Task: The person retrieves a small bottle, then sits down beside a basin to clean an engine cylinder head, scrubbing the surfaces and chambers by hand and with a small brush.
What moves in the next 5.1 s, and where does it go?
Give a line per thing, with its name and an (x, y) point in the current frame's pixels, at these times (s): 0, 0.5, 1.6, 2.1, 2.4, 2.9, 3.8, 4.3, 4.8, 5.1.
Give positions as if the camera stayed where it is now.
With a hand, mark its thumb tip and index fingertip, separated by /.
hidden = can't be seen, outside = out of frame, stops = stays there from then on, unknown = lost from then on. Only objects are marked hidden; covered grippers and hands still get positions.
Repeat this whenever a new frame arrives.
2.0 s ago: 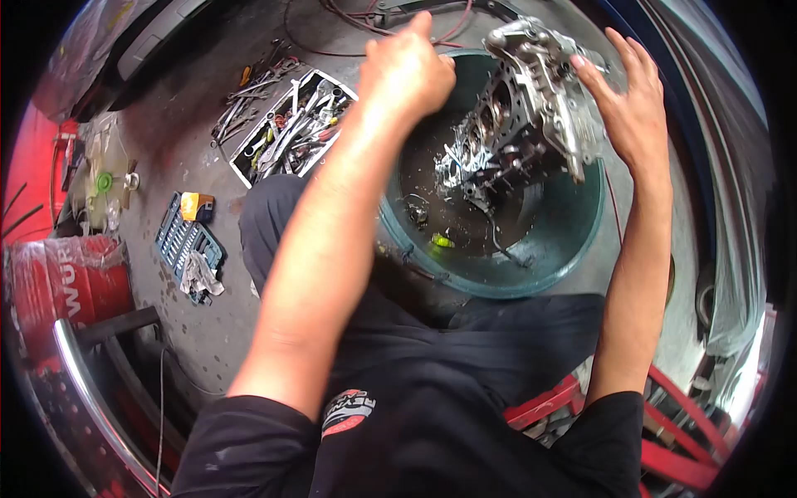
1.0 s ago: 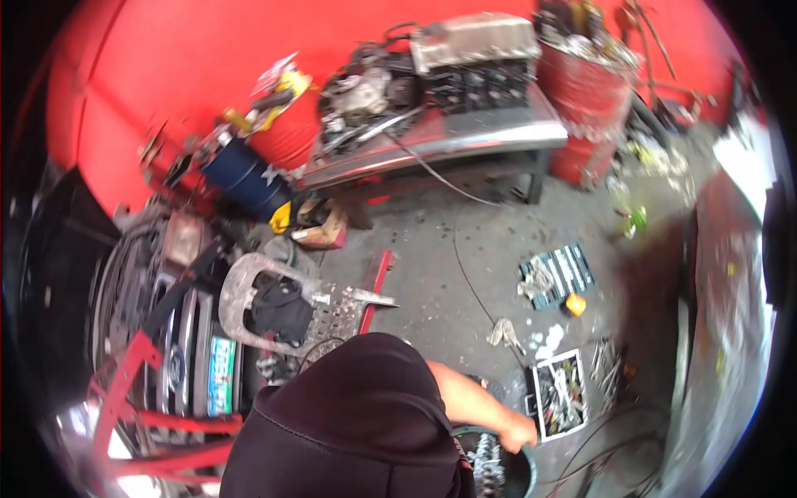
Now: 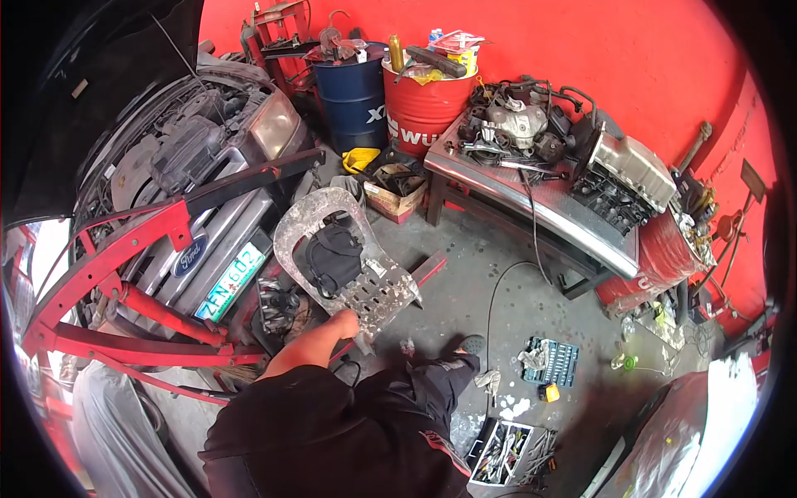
left hand: (347, 332)/(347, 330) (392, 286)/(387, 289) (393, 270)/(389, 274) (369, 170)/(365, 173) (361, 138)/(360, 136) (343, 124)/(342, 124) (301, 76)/(299, 77) (300, 52)/(296, 55) unknown
right hand: (499, 437)/(499, 438) (542, 364)/(540, 369) (542, 231)/(543, 237) (497, 158)/(497, 165) (506, 191)/(507, 193) (455, 172)/(457, 176) (458, 147)/(458, 151) (434, 121)/(435, 126) unknown

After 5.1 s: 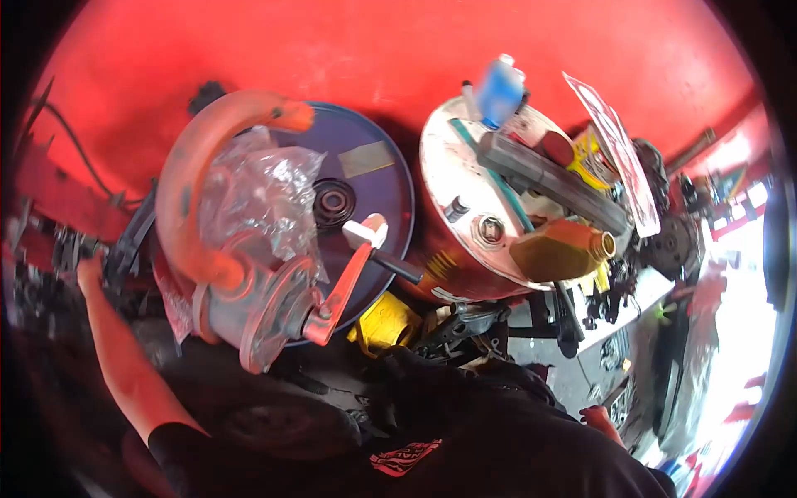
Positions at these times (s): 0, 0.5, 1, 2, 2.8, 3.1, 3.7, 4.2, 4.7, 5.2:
small round green container: hidden hidden hidden (631, 365) (676, 349) (670, 332) (685, 363) (671, 389) (646, 404) (611, 390)
left hand: (98, 248)/(86, 261) (96, 244)/(88, 261) (170, 369)/(162, 386) (627, 373)/(635, 358) (671, 355)/(679, 344) (667, 338)/(673, 328) (682, 365)/(688, 361) (669, 393)/(673, 385) (645, 408)/(647, 401) (610, 394)/(613, 386)
right hand: (581, 411)/(582, 413) (573, 426)/(574, 429) (556, 422)/(553, 427) (572, 436)/(566, 437) (582, 474)/(576, 475) (601, 454)/(597, 456) (610, 443)/(607, 443) (620, 485)/(615, 486) (635, 481)/(630, 483) (624, 479)/(623, 482)

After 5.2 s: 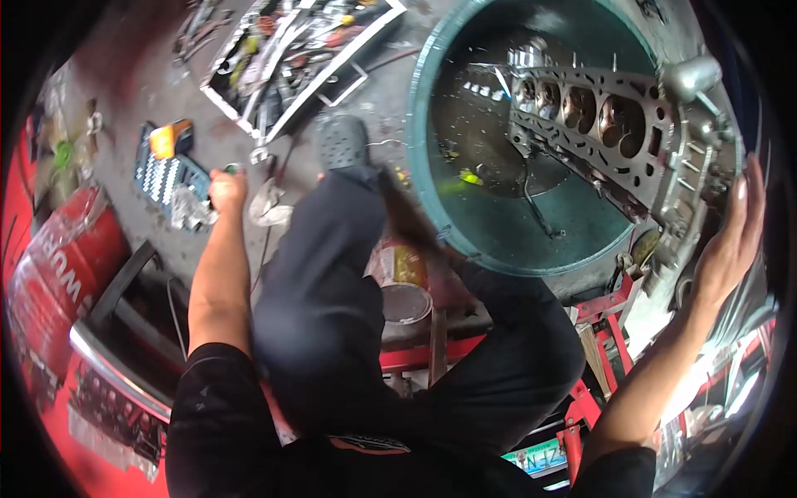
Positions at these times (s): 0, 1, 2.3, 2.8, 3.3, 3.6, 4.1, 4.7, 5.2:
small round green container: (232, 171) hidden hidden hidden hidden hidden hidden (247, 158) (247, 158)
metal engine cylinder head: (616, 137) (626, 143) (618, 147) (623, 145) (629, 126) (625, 126) (623, 124) (618, 134) (618, 134)
small dark scrubbing brush: hidden (454, 153) (454, 153) (454, 153) hidden hidden hidden (567, 158) (531, 151)
left hand: (242, 169)/(220, 176) (469, 33)/outside (498, 171)/(485, 154) (503, 176)/(502, 169) (469, 82)/(463, 75) (469, 147)/(465, 135) (485, 123)/(488, 113) (580, 141)/(583, 132) (547, 115)/(553, 109)
right hand: (741, 184)/(749, 162) (722, 191)/(751, 179) (718, 199)/(748, 172) (746, 199)/(752, 175) (713, 169)/(746, 153) (719, 166)/(742, 144) (715, 166)/(745, 147) (584, 201)/(604, 170) (560, 141)/(564, 125)

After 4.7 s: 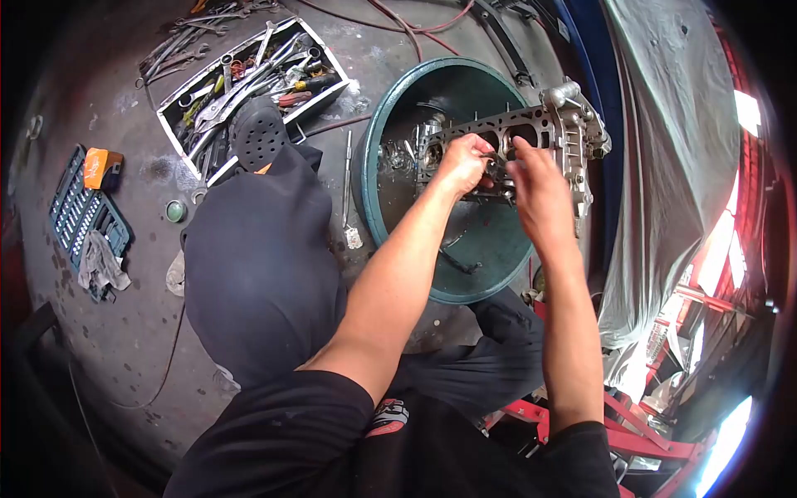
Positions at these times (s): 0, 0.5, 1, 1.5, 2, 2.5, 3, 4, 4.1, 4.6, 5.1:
small dark scrubbing brush: (491, 162) (467, 161) (511, 135) (521, 129) (521, 131) (527, 130) (527, 132) (522, 121) (526, 121) (508, 123) (522, 130)
left hand: (491, 159)/(493, 153) (466, 148)/(468, 145) (507, 133)/(505, 120) (515, 130)/(516, 125) (512, 131)/(510, 126) (514, 131)/(511, 124) (515, 131)/(515, 129) (520, 128)/(516, 127) (527, 129)/(524, 127) (501, 126)/(496, 122) (508, 133)/(504, 129)
right hand: (516, 166)/(522, 145) (481, 157)/(481, 147) (553, 70)/(557, 72) (560, 73)/(558, 73) (562, 77)/(557, 74) (565, 80)/(559, 76) stops

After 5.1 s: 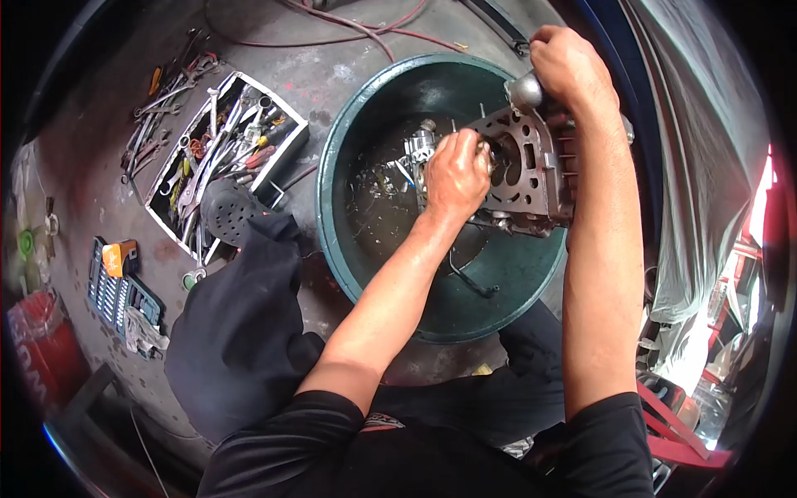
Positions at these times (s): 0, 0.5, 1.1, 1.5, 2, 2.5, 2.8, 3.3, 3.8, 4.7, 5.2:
small dark scrubbing brush: (487, 152) (500, 145) (466, 142) (475, 145) (492, 160) (500, 168) (500, 166) (501, 162) (479, 147) (508, 164) (486, 141)
left hand: (482, 149)/(474, 146) (494, 146)/(486, 141) (478, 143)/(469, 139) (486, 157)/(474, 154) (494, 168)/(485, 159) (486, 168)/(489, 166) (488, 172)/(490, 167) (490, 167)/(495, 155) (488, 157)/(482, 151) (497, 168)/(499, 158) (487, 142)/(483, 142)
right hand: (548, 48)/(539, 42) (541, 45)/(539, 42) (555, 54)/(546, 53) (559, 57)/(551, 59) (553, 52)/(545, 53) (542, 41)/(541, 38) stops

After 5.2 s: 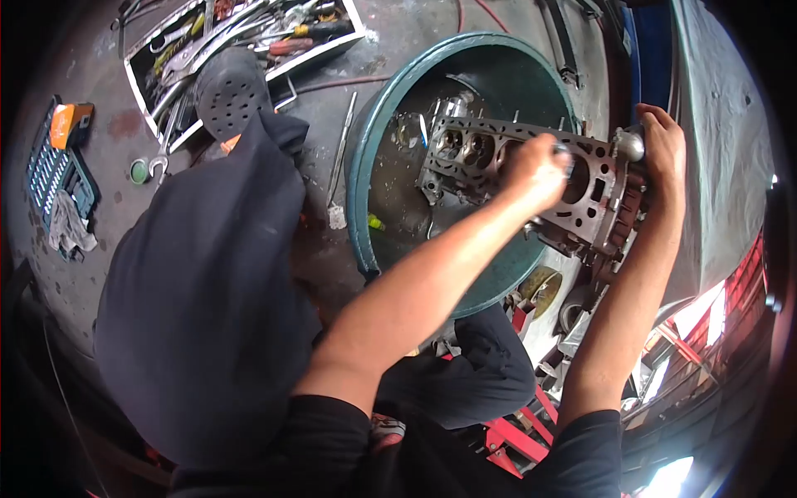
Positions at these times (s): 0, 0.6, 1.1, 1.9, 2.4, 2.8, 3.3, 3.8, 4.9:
small dark scrubbing brush: (562, 154) hidden hidden (563, 176) (592, 181) (587, 173) (587, 187) hidden (593, 186)
left hand: (564, 157)/(556, 153) (566, 191)/(560, 186) (410, 98)/(403, 96) (563, 181)/(556, 173) (592, 187)/(588, 180) (589, 180)/(582, 173) (585, 197)/(584, 187) (569, 187)/(579, 185) (586, 191)/(581, 183)
right hand: (646, 109)/(640, 104) (644, 118)/(638, 117) (643, 140)/(637, 141) (639, 145)/(632, 146) (640, 138)/(634, 142) stops

